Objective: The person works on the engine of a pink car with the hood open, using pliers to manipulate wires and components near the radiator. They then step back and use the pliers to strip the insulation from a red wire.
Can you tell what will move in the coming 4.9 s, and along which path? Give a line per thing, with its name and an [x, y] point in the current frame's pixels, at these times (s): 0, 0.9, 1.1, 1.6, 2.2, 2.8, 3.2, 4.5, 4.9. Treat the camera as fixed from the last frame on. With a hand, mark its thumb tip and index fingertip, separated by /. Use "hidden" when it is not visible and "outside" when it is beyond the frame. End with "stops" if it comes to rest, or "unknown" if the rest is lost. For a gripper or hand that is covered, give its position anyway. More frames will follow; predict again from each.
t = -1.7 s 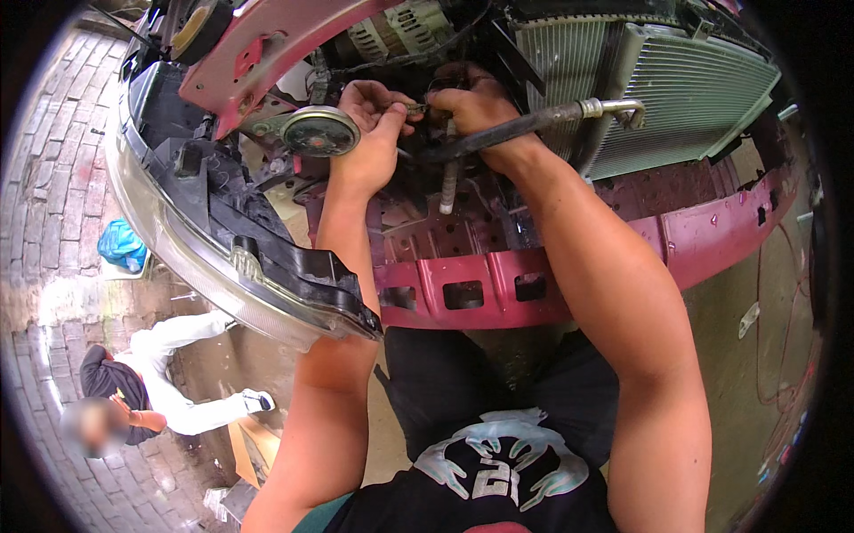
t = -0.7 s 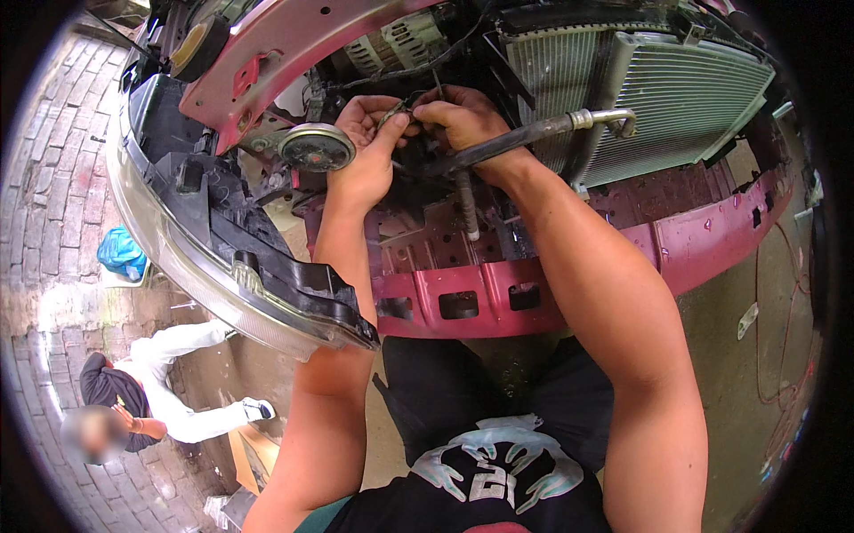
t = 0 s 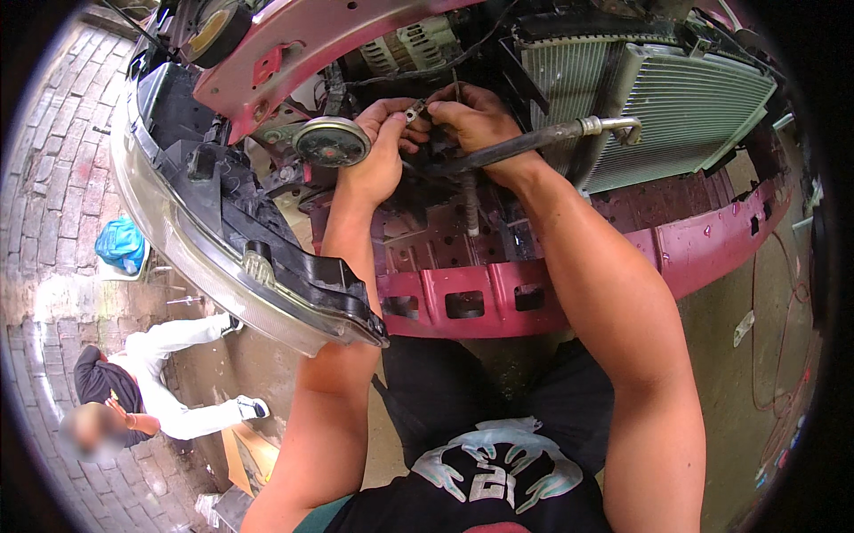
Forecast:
small wire connector: [415, 111] [422, 107] [416, 103] [414, 90] [413, 91] hidden hidden [401, 109] [397, 109]
left hand: [401, 111]/[417, 104] [408, 107]/[414, 105] [404, 108]/[410, 105] [393, 108]/[394, 85] [393, 92]/[407, 87] [383, 91]/[395, 88] [397, 105]/[391, 90] [392, 106]/[382, 87] [394, 108]/[382, 88]
right hand: [432, 106]/[430, 106] [440, 102]/[440, 106] [446, 97]/[447, 102] [450, 92]/[447, 93] [447, 106]/[443, 97] [433, 131]/[434, 116] [424, 116]/[434, 108] [411, 101]/[417, 92] [409, 107]/[414, 99]

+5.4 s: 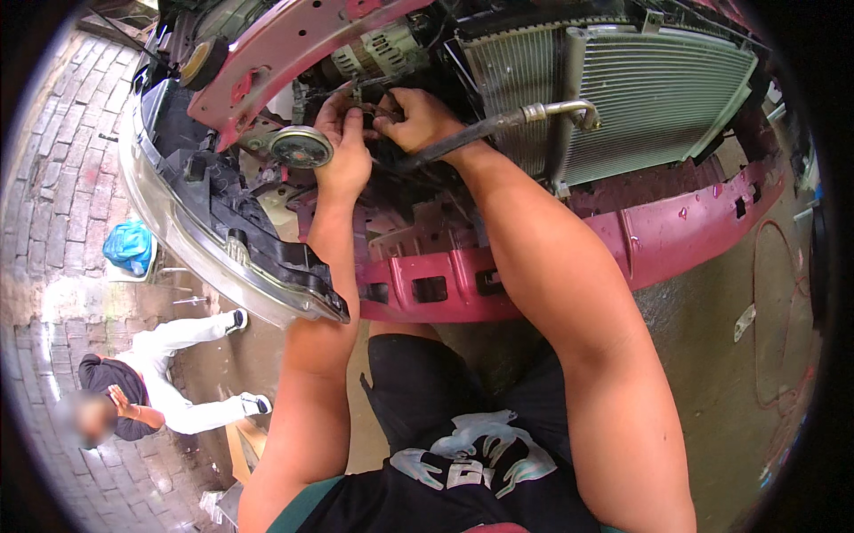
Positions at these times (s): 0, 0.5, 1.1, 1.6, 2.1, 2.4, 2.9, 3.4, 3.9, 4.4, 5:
left hand: [356, 108]/[351, 91] [376, 160]/[385, 151] [365, 203]/[365, 196] [346, 179]/[343, 172] [354, 177]/[347, 167] [359, 171]/[348, 161] [359, 171]/[350, 167] [354, 174]/[344, 162] [383, 160]/[393, 141] [382, 124]/[381, 93] [382, 115]/[385, 120]
right hand: [376, 126]/[384, 116] [386, 104]/[402, 83] [386, 107]/[399, 73] [377, 94]/[402, 62] [385, 88]/[404, 66] [369, 127]/[383, 117] [393, 91]/[403, 92] [382, 107]/[389, 106] [402, 84]/[407, 88] [406, 80]/[418, 74] [408, 91]/[428, 77]

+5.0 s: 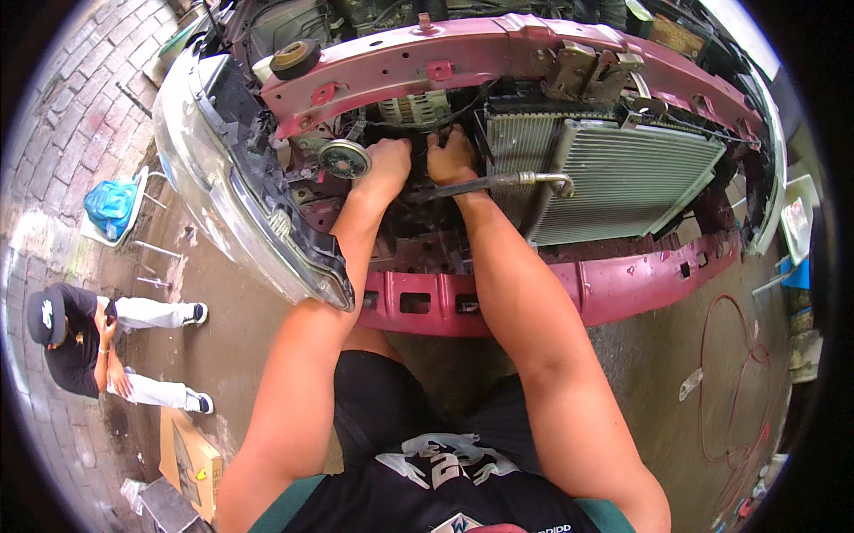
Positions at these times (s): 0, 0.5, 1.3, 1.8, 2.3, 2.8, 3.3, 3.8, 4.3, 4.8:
grey-handled pliers: hidden hidden hidden [465, 213] [499, 242] [598, 325] [608, 370] [559, 348] [488, 255] [456, 223]
left hand: [401, 152]/[401, 156] [397, 145]/[401, 136] [402, 150]/[406, 147] [406, 149]/[408, 148] [408, 150]/[411, 150] [403, 150]/[407, 144] [404, 148]/[409, 142] [404, 148]/[404, 143] [403, 146]/[405, 140] [403, 147]/[412, 139]
right hand: [427, 137]/[445, 129] [420, 147]/[437, 128] [442, 136]/[462, 121] [449, 200]/[451, 194] [501, 250]/[482, 234] [646, 296]/[606, 284] [635, 382]/[608, 318] [575, 346]/[539, 319] [473, 240]/[476, 258] [451, 196]/[442, 215]

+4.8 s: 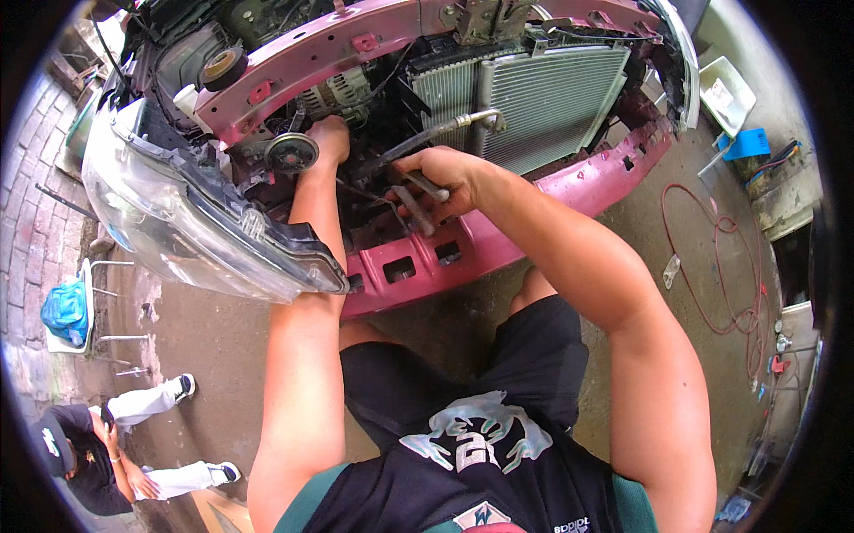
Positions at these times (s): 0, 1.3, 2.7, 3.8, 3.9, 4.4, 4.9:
grey-handled pliers: [408, 189] [386, 183] [384, 188] [383, 180] [383, 180] [378, 175] [382, 173]
right hand: [396, 166]/[392, 186] [365, 154]/[364, 179] [369, 163]/[365, 169] [365, 158]/[365, 173] [364, 154]/[365, 169] [373, 164]/[372, 174] [386, 179]/[380, 175]

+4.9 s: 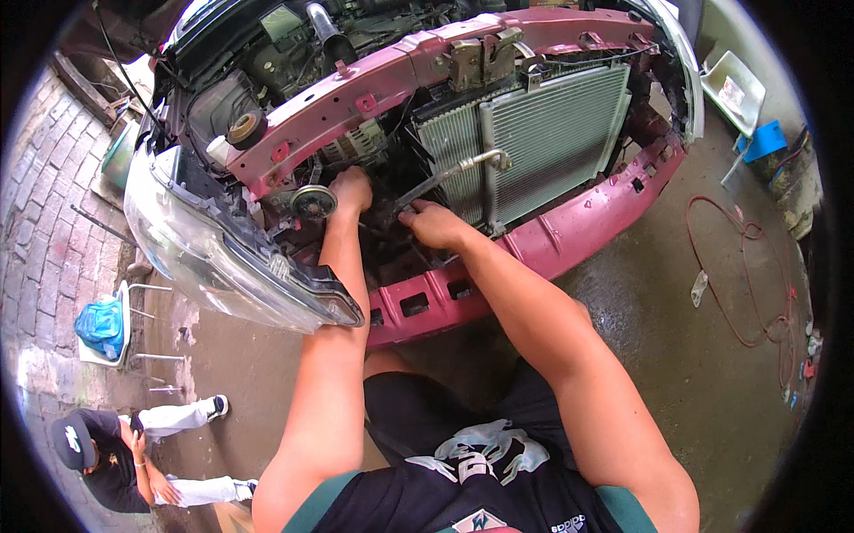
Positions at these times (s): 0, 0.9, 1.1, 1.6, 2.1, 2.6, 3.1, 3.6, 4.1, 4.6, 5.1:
grey-handled pliers: [402, 213] [395, 219] [397, 218] [395, 217] [407, 231] [401, 230] [396, 218] [388, 219] [410, 226] [424, 224] [402, 213]
left hand: [361, 187]/[361, 182] [362, 186]/[357, 178] [362, 184]/[358, 179] [368, 190]/[364, 187] [362, 183]/[357, 181] [358, 188]/[357, 181] [358, 189]/[355, 187] [352, 191]/[347, 184] [376, 196]/[373, 194] [375, 197]/[366, 193] [360, 185]/[362, 179]

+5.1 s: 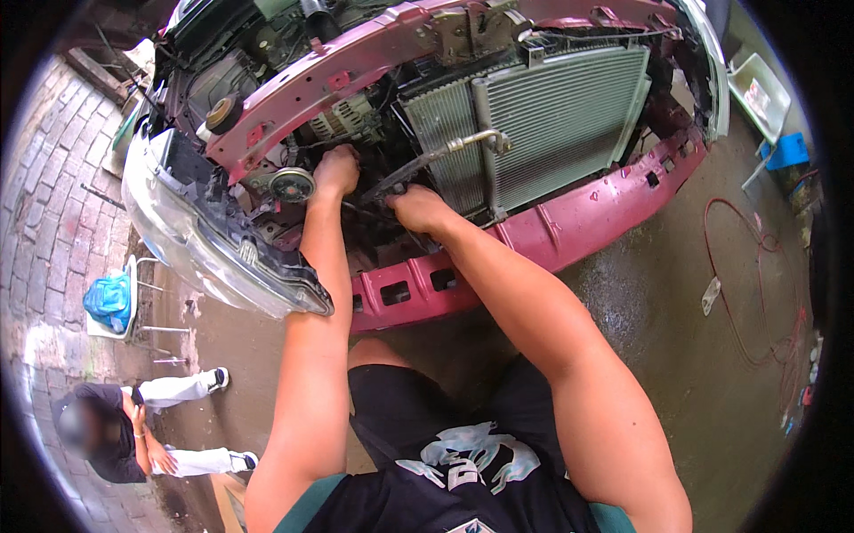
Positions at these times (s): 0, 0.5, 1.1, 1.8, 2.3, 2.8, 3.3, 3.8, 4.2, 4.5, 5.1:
left hand: [354, 164]/[357, 158] [352, 166]/[352, 160] [350, 166]/[355, 161] [348, 167]/[345, 156] [346, 167]/[343, 164] [337, 170]/[333, 168] [340, 166]/[337, 166] [342, 167]/[337, 166] [350, 169]/[344, 166] [354, 175]/[349, 174] [356, 176]/[347, 175]
right hand: [394, 209]/[390, 204] [388, 206]/[401, 206] [392, 211]/[407, 199] [386, 218]/[390, 209] [384, 216]/[387, 210] [385, 217]/[385, 210] [387, 214]/[385, 209] [387, 207]/[383, 200] [381, 195]/[377, 191] [379, 192]/[376, 197] [384, 200]/[381, 206]

